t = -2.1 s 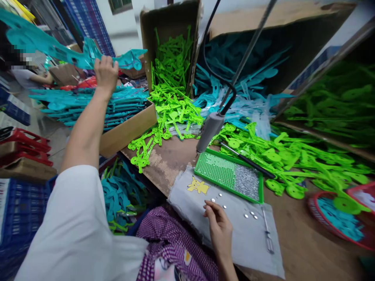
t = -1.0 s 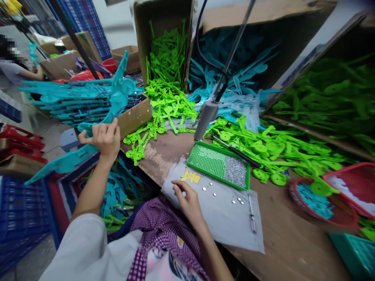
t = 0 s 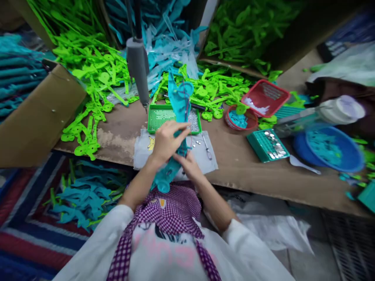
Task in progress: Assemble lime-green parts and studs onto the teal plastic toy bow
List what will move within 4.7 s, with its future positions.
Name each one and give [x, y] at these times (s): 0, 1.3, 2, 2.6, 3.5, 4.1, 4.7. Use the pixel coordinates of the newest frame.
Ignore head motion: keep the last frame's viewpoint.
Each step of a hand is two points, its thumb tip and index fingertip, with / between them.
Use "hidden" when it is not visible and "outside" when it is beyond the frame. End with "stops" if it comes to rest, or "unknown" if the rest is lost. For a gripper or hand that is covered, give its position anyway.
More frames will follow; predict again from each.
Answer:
teal plastic toy bow with wires: [180, 137] [171, 107] [170, 110] [167, 107] [163, 108] stops
left hand: [189, 130]/[193, 121] [176, 135]/[170, 129] [178, 139]/[172, 132] [174, 137]/[168, 132] stops
right hand: [171, 153]/[169, 154] [166, 124]/[165, 116] [180, 135]/[178, 136] [181, 138]/[179, 138] [167, 128]/[164, 128] [171, 148]/[170, 148] [169, 130]/[167, 130]

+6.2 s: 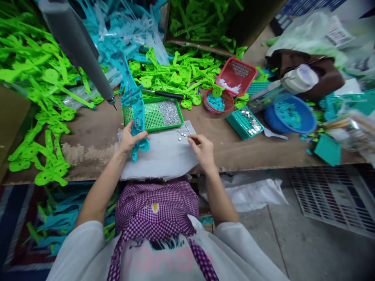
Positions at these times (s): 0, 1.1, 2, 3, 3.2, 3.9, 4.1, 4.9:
teal plastic toy bow with wires: [132, 97] [141, 149] [165, 164] [170, 152] [171, 153] [168, 160] [165, 158] [162, 154]
left hand: [149, 134]/[142, 125] [145, 190]/[136, 163] [144, 192]/[150, 174] [141, 163]/[147, 151] [141, 164]/[148, 152] [137, 168]/[145, 156] [135, 167]/[143, 154] [134, 167]/[139, 151]
right hand: [188, 138]/[186, 137] [160, 142]/[159, 144] [178, 137]/[170, 137] [217, 138]/[211, 142] [211, 141]/[207, 147] [148, 147]/[151, 150] [154, 148]/[157, 151] [159, 155]/[161, 157]

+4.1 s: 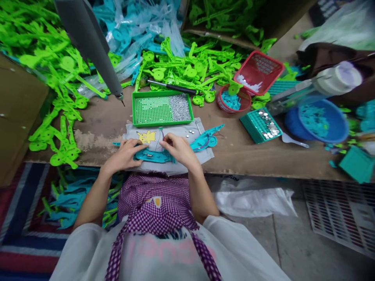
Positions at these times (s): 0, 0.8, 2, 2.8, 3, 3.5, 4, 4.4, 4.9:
teal plastic toy bow with wires: [170, 152] [168, 149] [190, 159] [170, 148] [169, 147] [176, 146] stops
left hand: [140, 158]/[148, 147] [139, 158]/[145, 143] [143, 180]/[144, 177] [129, 153]/[129, 147] [121, 136]/[116, 130] [154, 171]/[150, 153] [165, 164]/[166, 155] [150, 141]/[150, 138] [145, 135]/[146, 132]
right hand: [160, 141]/[163, 145] [165, 149]/[167, 151] [191, 154]/[186, 154] [159, 150]/[155, 145] [159, 150]/[154, 144] [161, 170]/[155, 167] [186, 140]/[182, 140] [194, 132]/[191, 134] [207, 138]/[201, 142]

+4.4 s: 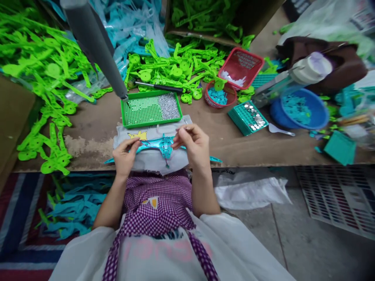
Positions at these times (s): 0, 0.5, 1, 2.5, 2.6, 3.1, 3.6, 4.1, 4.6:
left hand: [140, 141]/[140, 138] [135, 135]/[137, 133] [146, 135]/[147, 136] [118, 164]/[119, 162] [142, 166]/[145, 163] [181, 162]/[179, 161] [157, 148]/[154, 146] [163, 144]/[164, 146] [164, 145]/[166, 145]
right hand: [178, 127]/[176, 130] [191, 133]/[187, 137] [151, 144]/[151, 134] unknown

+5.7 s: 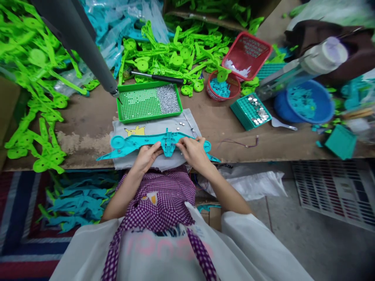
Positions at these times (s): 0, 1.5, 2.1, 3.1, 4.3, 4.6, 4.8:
teal plastic toy bow with wires: [169, 142] [163, 139] stops
left hand: [163, 142]/[164, 143] [161, 148]/[159, 152] [158, 137]/[157, 140] [152, 131]/[151, 135] [78, 115]/[74, 110] [82, 135]/[84, 128] [79, 129]/[76, 126]
right hand: [176, 143]/[178, 146] [168, 139]/[167, 142] [165, 133]/[166, 134] [173, 144]/[164, 141] [173, 140]/[172, 134] stops

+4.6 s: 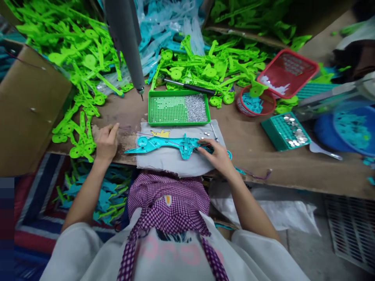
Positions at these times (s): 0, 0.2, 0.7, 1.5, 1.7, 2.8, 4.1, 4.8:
bunch of lime-green plastic arms: [83, 144] [83, 144] [83, 144] [83, 144] [83, 144] [95, 143] [108, 130] [105, 130]
left hand: [113, 130]/[116, 124] [113, 125]/[110, 121] [113, 136]/[117, 138] [103, 141]/[111, 140] [102, 133]/[109, 132] [101, 155]/[78, 149] [91, 125]/[91, 117] [114, 120]/[112, 117]
right hand: [198, 148]/[197, 142] [197, 148]/[197, 142] [197, 147]/[197, 142] [216, 141]/[214, 134] [221, 122]/[218, 115] [164, 152]/[160, 151] [165, 155]/[162, 153] [169, 155]/[165, 153]

